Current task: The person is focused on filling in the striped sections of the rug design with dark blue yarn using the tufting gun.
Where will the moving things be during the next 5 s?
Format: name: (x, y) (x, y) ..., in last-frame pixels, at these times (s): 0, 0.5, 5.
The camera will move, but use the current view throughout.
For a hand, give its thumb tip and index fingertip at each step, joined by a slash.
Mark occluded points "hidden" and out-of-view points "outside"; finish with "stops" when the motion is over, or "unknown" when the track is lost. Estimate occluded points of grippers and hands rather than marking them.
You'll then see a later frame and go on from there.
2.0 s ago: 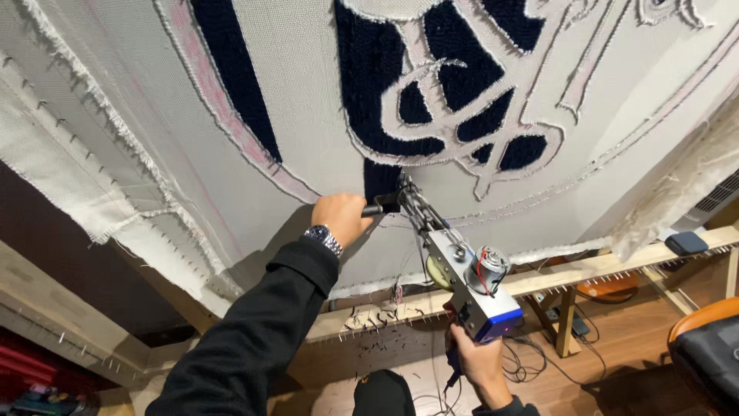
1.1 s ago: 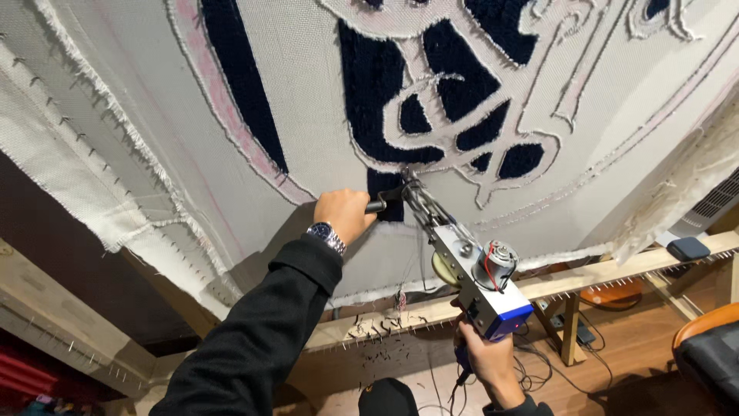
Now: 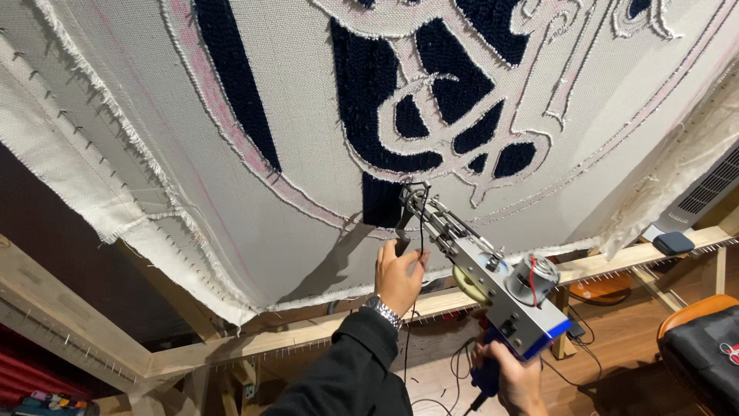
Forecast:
silver and blue tufting gun: (500, 289) (535, 322) hidden
left hand: (427, 260)/(422, 263) (439, 286)/(443, 282) unknown
right hand: (485, 351)/(486, 347) (518, 387)/(502, 359) (405, 236)/(410, 226)

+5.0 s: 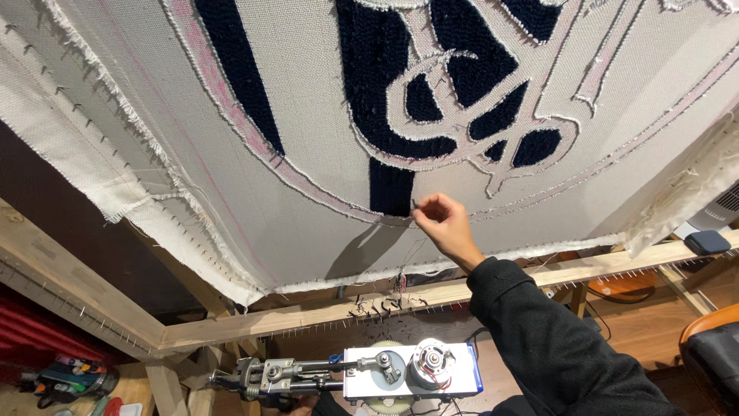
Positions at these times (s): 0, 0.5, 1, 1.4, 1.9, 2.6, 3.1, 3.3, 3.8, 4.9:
silver and blue tufting gun: hidden hidden (459, 316) (525, 299) (562, 309) (558, 321) (547, 312) (543, 307) (537, 313) (487, 310)
right hand: (413, 219)/(418, 209) (427, 262)/(415, 263) (497, 377)/(479, 334) (539, 350)/(539, 345) (569, 362)/(564, 365) (535, 376)/(537, 372) (523, 370)/(526, 375) (520, 368)/(526, 360) (515, 373)/(507, 355) (484, 369)/(487, 360)

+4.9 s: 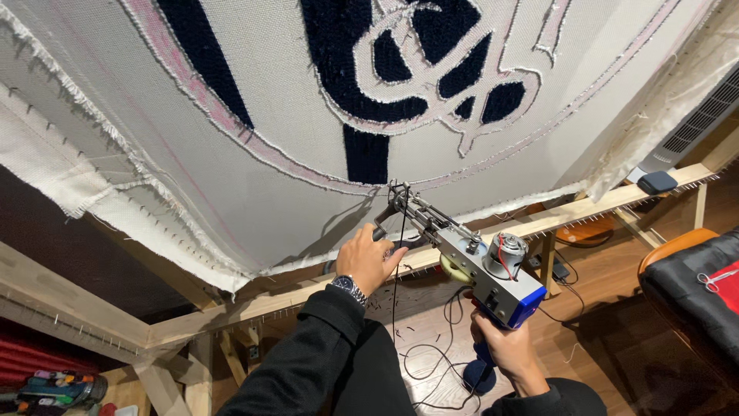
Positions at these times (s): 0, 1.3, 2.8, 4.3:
silver and blue tufting gun: (476, 266) (453, 235) (459, 217) (486, 227)
left hand: (407, 255)/(390, 255) (363, 221)/(353, 225) (358, 196)/(348, 198) (422, 221)/(402, 197)
right hand: (478, 320)/(480, 312) (453, 282)/(457, 277) (456, 268)/(466, 244) (477, 285)/(480, 269)

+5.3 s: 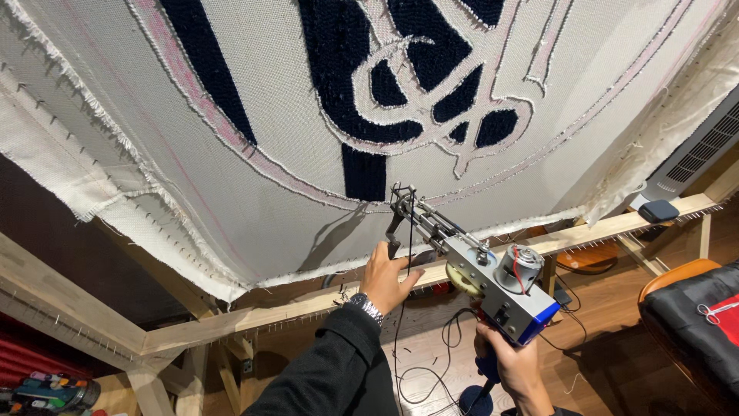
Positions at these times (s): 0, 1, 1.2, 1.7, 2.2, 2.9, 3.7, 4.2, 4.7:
silver and blue tufting gun: (485, 278) (470, 282) (470, 282) (449, 255) (447, 255) (451, 246) (454, 235) (459, 227) (466, 232)
left hand: (421, 278)/(407, 271) (414, 283)/(390, 266) (413, 280)/(390, 264) (396, 256)/(375, 243) (395, 254)/(371, 235) (400, 246)/(372, 224) (399, 232)/(370, 212) (395, 216)/(370, 203) (403, 222)/(378, 203)
right hand: (478, 333)/(487, 340) (467, 331)/(468, 323) (465, 328)/(466, 325) (446, 302)/(451, 305) (443, 302)/(447, 308) (448, 298)/(452, 299) (451, 289)/(455, 275) (452, 283)/(456, 270) (458, 287)/(462, 272)

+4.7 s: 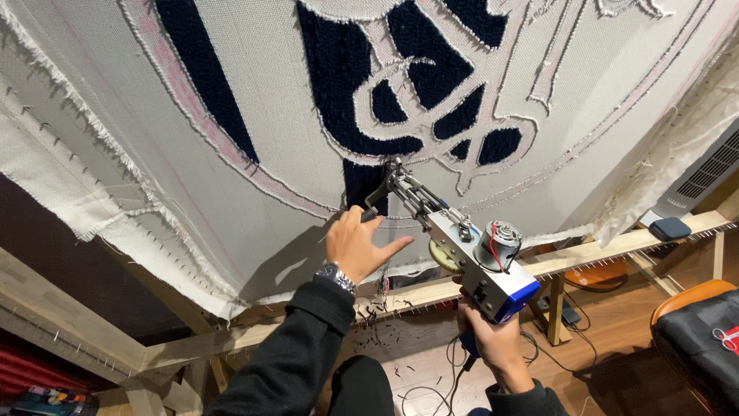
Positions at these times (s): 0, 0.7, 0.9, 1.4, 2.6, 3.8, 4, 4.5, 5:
silver and blue tufting gun: (473, 255) (522, 299) (510, 302) (503, 306) (502, 309) (496, 307) (491, 306) (484, 302) (477, 294)
left hand: (408, 244)/(382, 223) (429, 266)/(427, 261) (426, 280)/(421, 274) (408, 250)/(399, 259) (393, 228)/(391, 221) (425, 288)/(411, 277) (413, 292)/(402, 289) (405, 290)/(398, 290) (401, 287)/(396, 290)
right hand: (465, 313)/(469, 296) (505, 351)/(506, 349) (499, 357)/(506, 365) (497, 363)/(500, 369) (498, 365)/(492, 343) (490, 365)/(488, 353) (486, 363)/(482, 350) (480, 359)/(476, 347) (472, 347)/(474, 343)

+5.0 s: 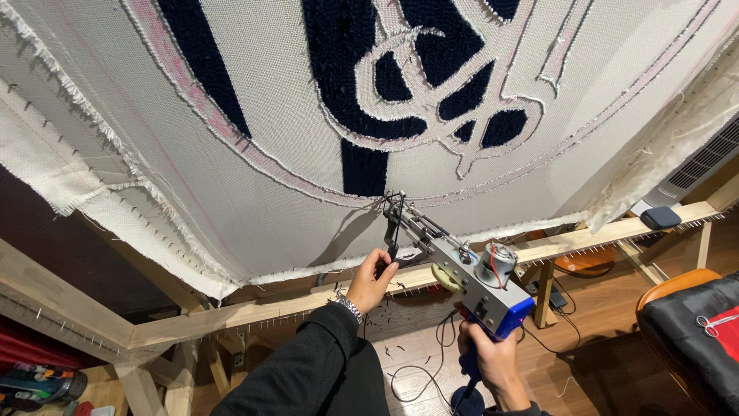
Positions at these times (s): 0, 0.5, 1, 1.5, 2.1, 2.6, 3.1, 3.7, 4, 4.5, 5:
silver and blue tufting gun: (471, 277) (460, 262) (456, 261) (465, 266) (468, 263) (465, 262) (460, 265) (458, 270) (459, 271) (463, 256) (471, 255)
left hand: (396, 269)/(390, 272) (395, 261)/(381, 262) (380, 251)/(375, 246) (374, 242)/(379, 251) (410, 248)/(400, 236) (403, 255)/(401, 239) (393, 261)/(379, 264) (364, 240)/(354, 244) (366, 243)/(356, 247) (365, 234)/(353, 239) (366, 228)/(354, 233)
right hand: (465, 329)/(466, 325) (456, 310)/(459, 314) (452, 309)/(457, 312) (462, 313)/(466, 315) (465, 314)/(469, 317) (462, 313)/(467, 312) (455, 313)/(461, 303) (451, 317)/(453, 331) (453, 320)/(456, 324) (457, 305)/(461, 310) (462, 302)/(466, 309)

